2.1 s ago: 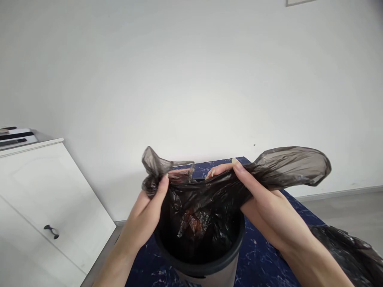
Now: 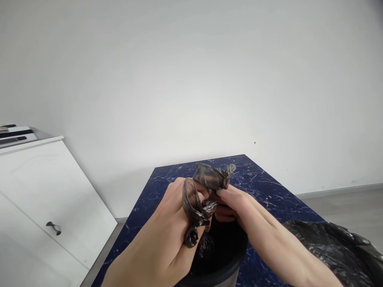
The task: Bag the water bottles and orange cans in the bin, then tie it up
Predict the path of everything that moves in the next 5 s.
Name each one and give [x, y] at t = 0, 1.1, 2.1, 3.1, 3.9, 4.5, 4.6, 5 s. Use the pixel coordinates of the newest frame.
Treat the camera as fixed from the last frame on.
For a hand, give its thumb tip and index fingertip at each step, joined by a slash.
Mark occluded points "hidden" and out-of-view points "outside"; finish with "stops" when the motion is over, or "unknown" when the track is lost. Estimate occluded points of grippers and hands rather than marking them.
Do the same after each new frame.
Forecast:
filled dark trash bag: [206, 235] [205, 251] [207, 249] [192, 245] [208, 256] [206, 240] stops
left hand: [199, 216]/[215, 225] [193, 230]/[235, 227] [206, 212]/[214, 233] unknown
right hand: [218, 186]/[205, 201] [208, 231]/[217, 245] outside/[181, 235] [191, 212]/[215, 263] [206, 227]/[223, 245] [222, 197]/[217, 204] [223, 194]/[219, 203] [223, 197]/[214, 201]

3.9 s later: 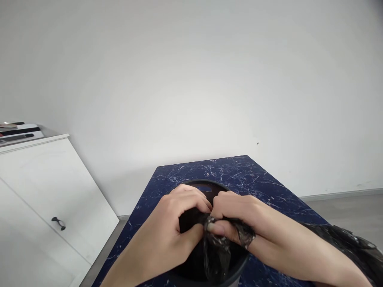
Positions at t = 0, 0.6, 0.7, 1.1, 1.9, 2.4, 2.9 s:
filled dark trash bag: [211, 251] [209, 236] [210, 238] [208, 236] [209, 230] stops
left hand: [199, 222]/[212, 223] [203, 207]/[202, 202] [205, 207]/[202, 197] [212, 193]/[213, 192] [190, 192]/[182, 203] [166, 205]/[158, 215] [166, 209]/[154, 218]
right hand: [209, 222]/[226, 240] [224, 195]/[220, 201] [226, 192]/[222, 201] [226, 195]/[217, 198] [226, 195]/[217, 197] [235, 193]/[238, 200] [245, 197]/[251, 211]

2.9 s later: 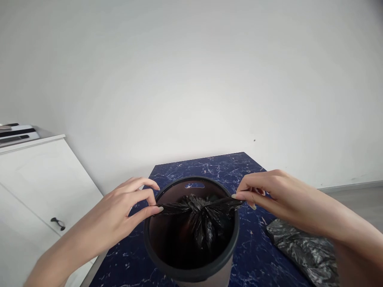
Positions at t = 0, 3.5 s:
filled dark trash bag: [201, 227] [231, 198]
left hand: [159, 206]/[149, 215] [219, 97]/[215, 102]
right hand: [234, 192]/[241, 206] [331, 122]/[313, 126]

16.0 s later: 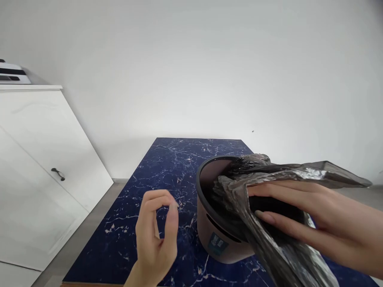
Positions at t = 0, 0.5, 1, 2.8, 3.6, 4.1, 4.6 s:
empty black trash bag: [272, 217] [277, 219] [242, 211] [244, 205] [252, 205] [241, 200] [234, 200]
gray waste bin with dark rim: [224, 222] [224, 222] hidden [240, 241] [262, 253] [240, 243] [233, 241]
left hand: [170, 209]/[177, 210] [220, 207]/[241, 221] [185, 179]/[188, 189] [198, 159]/[209, 156] [243, 248]/[224, 174] [228, 243]/[193, 172] [216, 242]/[183, 178]
right hand: [263, 217]/[236, 193] [266, 189]/[250, 177] [236, 155]/[228, 153] [292, 152]/[262, 139] [264, 260]/[279, 226] [264, 257]/[257, 248] [281, 245]/[272, 220]

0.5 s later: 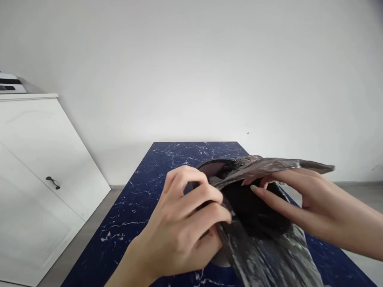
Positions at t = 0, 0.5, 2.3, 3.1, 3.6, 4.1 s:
empty black trash bag: [263, 219] [234, 213] [237, 207] [239, 207] [232, 202] [228, 202]
gray waste bin with dark rim: [220, 239] hidden [232, 243] [241, 252] [229, 244] [226, 243]
left hand: [210, 210]/[229, 223] [179, 184]/[181, 194] [192, 163]/[203, 160] [231, 249]/[212, 178] [221, 245]/[186, 177] [212, 245]/[178, 182]
right hand: [254, 191]/[240, 179] [228, 158]/[222, 157] [278, 154]/[252, 142] [254, 260]/[259, 226] [257, 259]/[246, 249] [270, 245]/[259, 221]

